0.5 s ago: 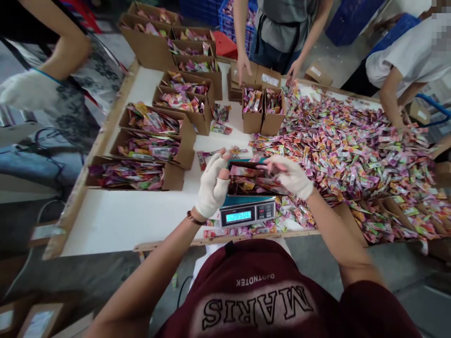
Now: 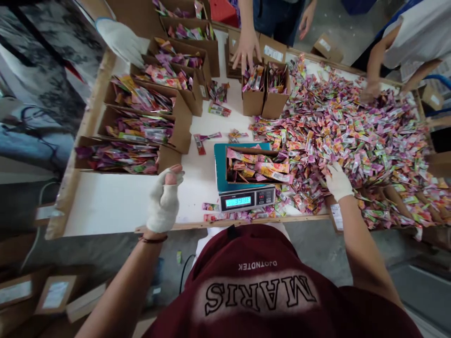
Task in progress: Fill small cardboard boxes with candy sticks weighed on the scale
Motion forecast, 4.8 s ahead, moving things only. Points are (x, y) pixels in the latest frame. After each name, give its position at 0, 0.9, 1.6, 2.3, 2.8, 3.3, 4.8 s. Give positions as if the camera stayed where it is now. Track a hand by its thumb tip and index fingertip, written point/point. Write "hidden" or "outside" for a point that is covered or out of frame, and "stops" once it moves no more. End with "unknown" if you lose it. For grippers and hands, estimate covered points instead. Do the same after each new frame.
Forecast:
small cardboard box of candy sticks: (256, 166) (256, 166) hidden hidden (140, 194) (144, 195) (116, 190)
small cardboard box of candy sticks: (347, 212) (347, 212) (347, 212) (352, 211) (289, 158) (245, 157) (251, 158)
left hand: (173, 174)/(181, 167) (190, 174)/(195, 166) unknown
right hand: (328, 172)/(325, 167) (316, 154)/(313, 154) (319, 170)/(329, 157) (357, 214)/(358, 218) (300, 187)/(292, 186) (256, 178)/(251, 171) (287, 141)/(280, 139)

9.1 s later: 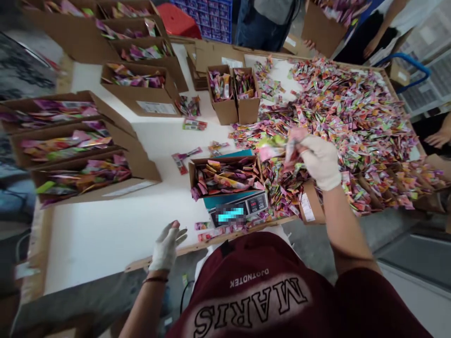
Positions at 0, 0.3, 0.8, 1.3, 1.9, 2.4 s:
handful of candy sticks: (290, 147) (318, 149) hidden hidden hidden hidden
left hand: (181, 224)/(178, 225) (181, 222)/(179, 222) (171, 213)/(170, 211) (176, 203)/(173, 192) (159, 186)/(163, 180) (185, 170)/(182, 181)
right hand: (297, 147)/(290, 153) (325, 150)/(322, 142) (303, 162)/(300, 154) (251, 169)/(252, 171) (343, 149)/(343, 151) (313, 203)/(318, 204)

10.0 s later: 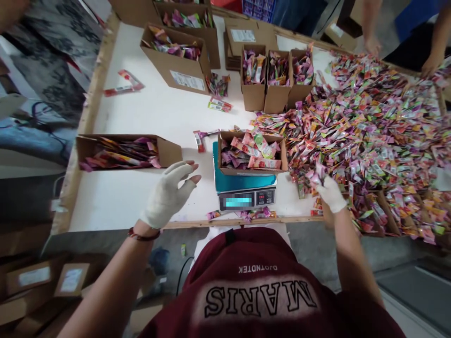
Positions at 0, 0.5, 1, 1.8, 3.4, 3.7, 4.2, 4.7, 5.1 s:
small cardboard box of candy sticks: (252, 153) (252, 153) (252, 153) (253, 151) (125, 170) (121, 171) stops
small cardboard box of candy sticks: (347, 212) (347, 212) (345, 210) (344, 210) (230, 162) (230, 163) (232, 161) (239, 164) (241, 164)
handful of candy sticks: (316, 175) (280, 132) hidden hidden hidden hidden hidden hidden hidden
left hand: (200, 176)/(200, 171) (215, 160)/(217, 159) (206, 144)/(210, 142) (260, 174)/(253, 157) (132, 189)/(130, 190) (196, 221)/(199, 218) (153, 146)/(168, 140) unknown
right hand: (310, 179)/(311, 177) (280, 143)/(272, 134) (341, 193)/(358, 186) (343, 212)/(349, 210) (260, 184)/(263, 152) (266, 172)/(259, 167) (338, 178)/(351, 158) (264, 177)/(270, 153) (274, 159)/(271, 157)

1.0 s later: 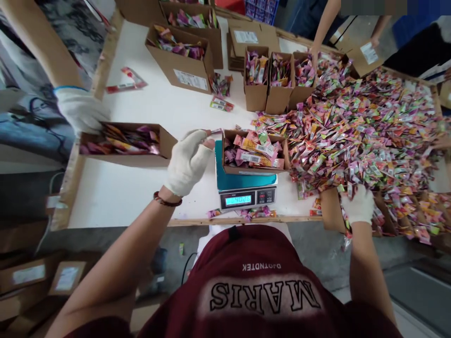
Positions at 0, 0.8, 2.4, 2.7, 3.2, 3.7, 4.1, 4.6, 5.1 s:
small cardboard box of candy sticks: (254, 152) (255, 151) (129, 167) (137, 163) stops
small cardboard box of candy sticks: (343, 209) (343, 210) (233, 161) (233, 161) (234, 160) (241, 164) stops
left hand: (211, 142)/(214, 140) (262, 173)/(255, 157) (136, 186)/(134, 187) (197, 219)/(200, 216) (159, 143)/(172, 138) unknown
right hand: (340, 193)/(356, 186) (341, 211)/(347, 209) (262, 183)/(265, 151) (267, 172)/(261, 166) (337, 177)/(349, 159) (266, 176)/(272, 152) (276, 158)/(273, 157) (324, 173)/(335, 156) (265, 161)/(257, 158)

